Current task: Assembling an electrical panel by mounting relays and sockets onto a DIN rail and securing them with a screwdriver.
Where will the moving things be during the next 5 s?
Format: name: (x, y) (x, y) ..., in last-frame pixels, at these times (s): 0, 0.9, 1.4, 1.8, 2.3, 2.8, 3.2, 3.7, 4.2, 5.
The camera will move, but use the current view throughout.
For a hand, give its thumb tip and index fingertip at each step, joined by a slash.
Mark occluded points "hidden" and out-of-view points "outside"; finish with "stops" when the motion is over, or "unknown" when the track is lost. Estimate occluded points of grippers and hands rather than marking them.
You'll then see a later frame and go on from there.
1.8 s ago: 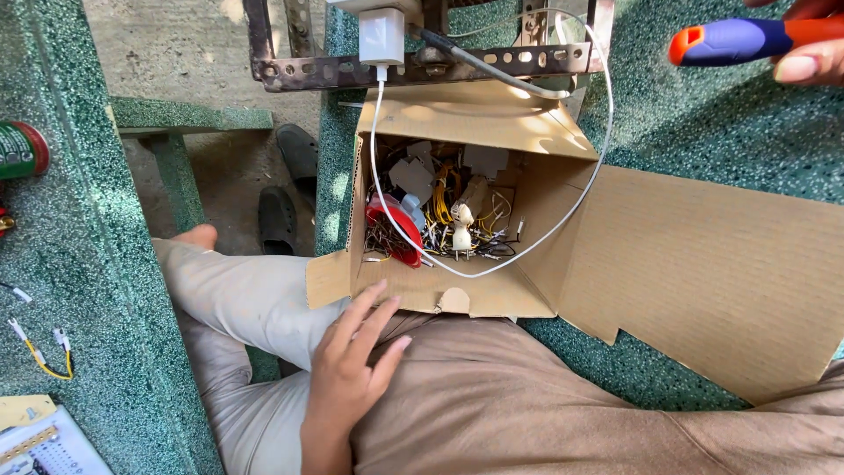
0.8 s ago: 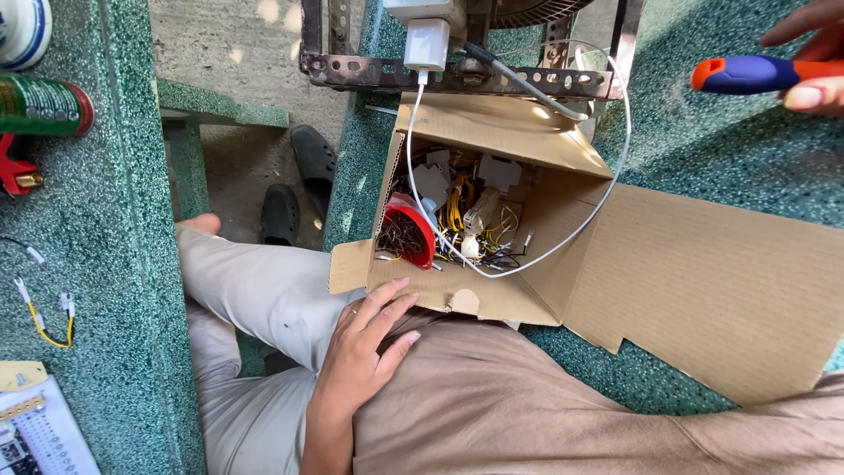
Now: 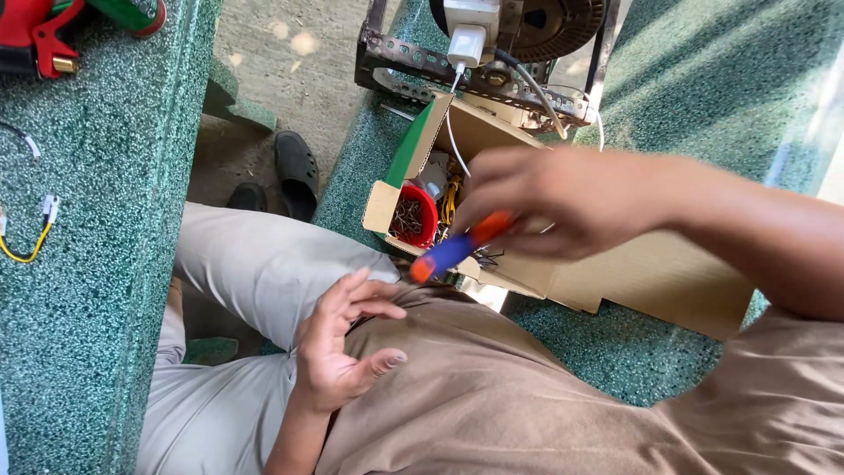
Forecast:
blue and orange screwdriver: (470, 240) (280, 296) (272, 298) (259, 316) (255, 321) (251, 327) (260, 303) (266, 297) (257, 297) (257, 299)
clear plastic relay covers: hidden hidden hidden hidden hidden hidden (125, 187) (25, 179) stops
left hand: (396, 351)/(369, 283) (247, 307)/(263, 295) (238, 309)/(260, 298) (227, 325)/(250, 325) (220, 331)/(245, 328) (215, 334)/(241, 332) (227, 313)/(247, 305) (232, 308)/(253, 298) (223, 302)/(248, 295) (219, 304)/(244, 295)
right hand: (498, 232)/(467, 219) (521, 218)/(513, 213) (505, 224)/(504, 214) (487, 213)/(488, 211) (507, 218)/(505, 217) (553, 149)/(554, 150) (73, 237)/(85, 220) (57, 198)/outside (563, 193)/(559, 195) (499, 195)/(503, 188)

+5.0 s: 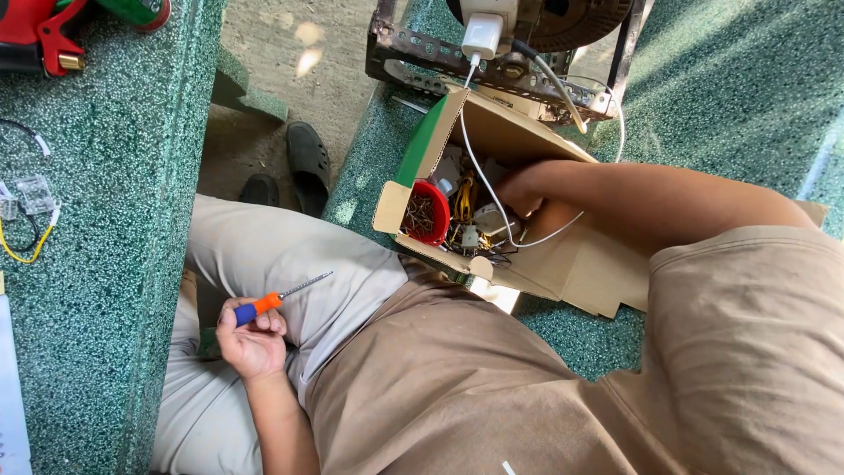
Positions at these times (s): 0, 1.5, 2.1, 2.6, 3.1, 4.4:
left hand: (224, 312)/(248, 302) (238, 309)/(262, 302) stops
right hand: (505, 203)/(510, 195) (496, 195)/(509, 198) (508, 193)/(509, 191) (521, 208)/(538, 205) (231, 169)/(252, 144) (521, 218)/(529, 217)

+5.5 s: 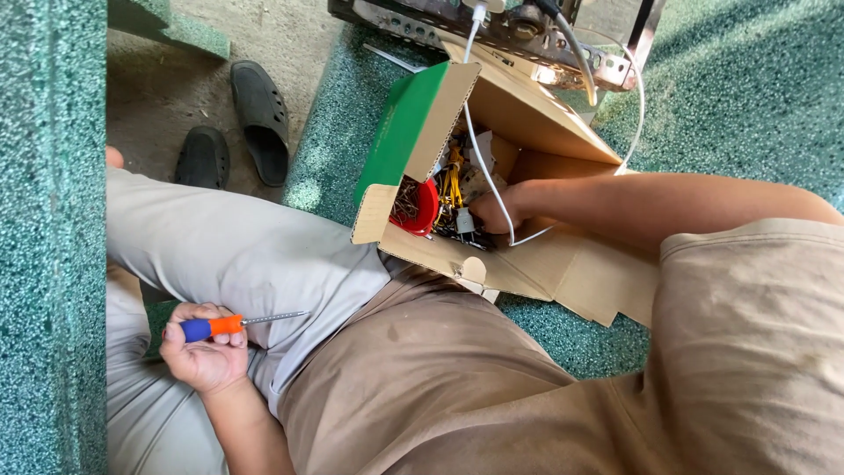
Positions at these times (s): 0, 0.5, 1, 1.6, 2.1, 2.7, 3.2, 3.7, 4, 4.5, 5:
blue and orange screwdriver: (219, 326) (225, 325) (230, 326) (232, 326) (231, 325) (232, 325) (235, 329) (231, 319) (231, 320) (233, 327) (232, 342)
left hand: (171, 326)/(207, 320) (171, 325)/(209, 318) (177, 326)/(216, 320) (178, 326)/(216, 321) (178, 326)/(217, 319) (180, 325)/(219, 317) (187, 326)/(225, 317) (178, 318)/(216, 312) (177, 318)/(215, 312) (184, 324)/(220, 317) (184, 335)/(214, 340)
right hand: (491, 226)/(492, 230) (488, 231)/(483, 238) (488, 241)/(488, 241) (484, 240)/(479, 236) (484, 245)/(487, 239) (531, 229)/(539, 227) (527, 209)/(533, 198) (516, 207)/(508, 210) (517, 205)/(520, 206) (533, 223)/(531, 213) (556, 159)/(550, 147)

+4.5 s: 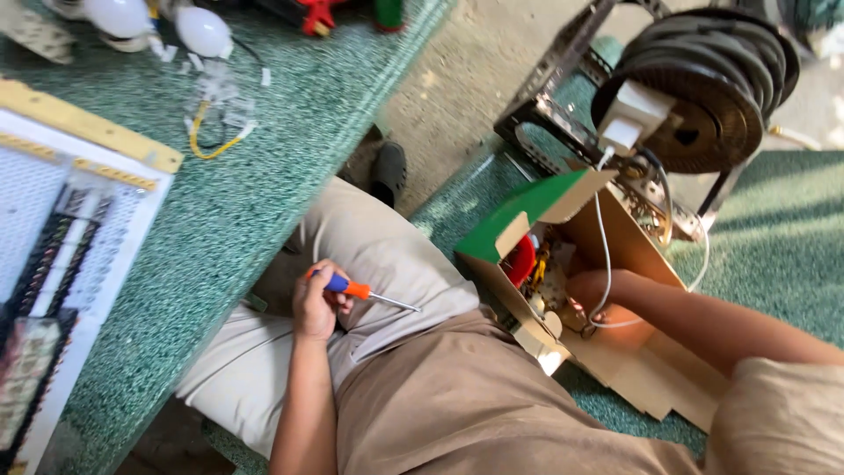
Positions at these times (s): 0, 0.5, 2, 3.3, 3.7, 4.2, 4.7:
blue and orange screwdriver: (352, 288) (357, 292) (336, 286) (335, 291) (347, 289) stops
red bowl of screws: (520, 260) (520, 260) (520, 260) (606, 280) (711, 229) (350, 197) (248, 203)
clear plastic relay covers: hidden (672, 201) (261, 76) stops
left hand: (327, 267)/(345, 277) (334, 269)/(344, 286) (311, 262)/(332, 276) (308, 266)/(329, 281) (327, 266)/(341, 283) stops
right hand: (594, 325)/(593, 317) (663, 227)/(659, 221) (563, 258)/(574, 268) (645, 274)/(640, 278) (730, 212)/(748, 221) (382, 179)/(408, 184) (320, 174)/(351, 179)

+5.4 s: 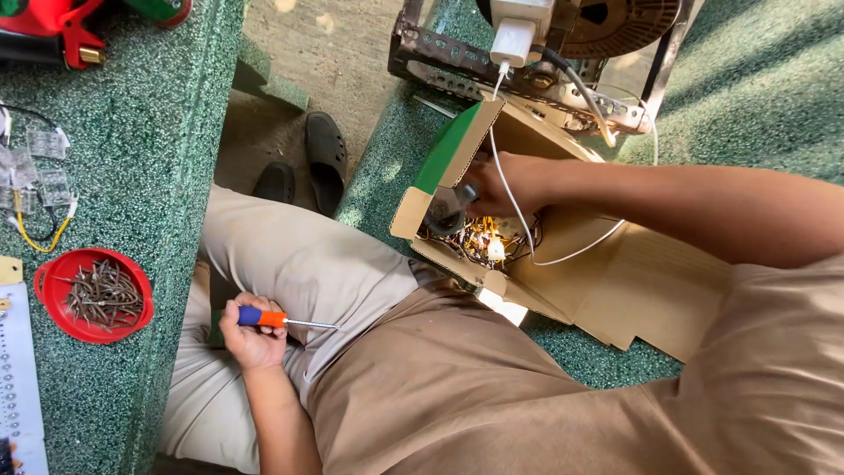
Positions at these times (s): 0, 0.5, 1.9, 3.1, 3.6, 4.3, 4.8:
light blue cup with plastic bag of metal parts: (451, 206) (449, 213) (107, 203) (92, 202) stops
left hand: (227, 302)/(261, 309) (227, 304)/(260, 311) (234, 310)/(256, 325) (224, 298)/(257, 306) (221, 304)/(254, 312) stops
right hand: (474, 213)/(487, 203) (455, 208)/(479, 202) (87, 228)/(107, 202) (494, 204)/(517, 206) (419, 212)/(444, 219) (420, 221)/(435, 212) (413, 218)/(434, 214)

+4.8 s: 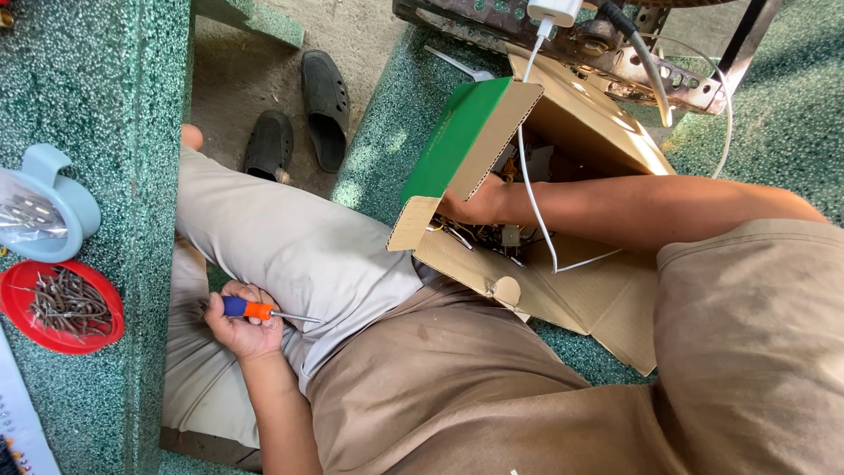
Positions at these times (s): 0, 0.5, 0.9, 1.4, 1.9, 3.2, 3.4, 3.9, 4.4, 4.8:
handful of metal screws: hidden hidden (588, 172) (654, 117) (619, 145) hidden hidden hidden hidden hidden
left hand: (209, 296)/(247, 300) (211, 295)/(249, 300) (214, 289)/(252, 293) (222, 295)/(252, 303) (222, 290)/(252, 301) (228, 292)/(256, 299) (228, 290)/(256, 298) (214, 291)/(252, 298) stops
right hand: (417, 212)/(442, 208) (494, 209)/(499, 200) (578, 199)/(568, 184) (635, 136)/(643, 116) (616, 164)/(613, 180) (49, 410)/outside (407, 372)/(395, 324) (519, 214)/(522, 199) (423, 219)/(428, 203) (440, 215)/(438, 196)

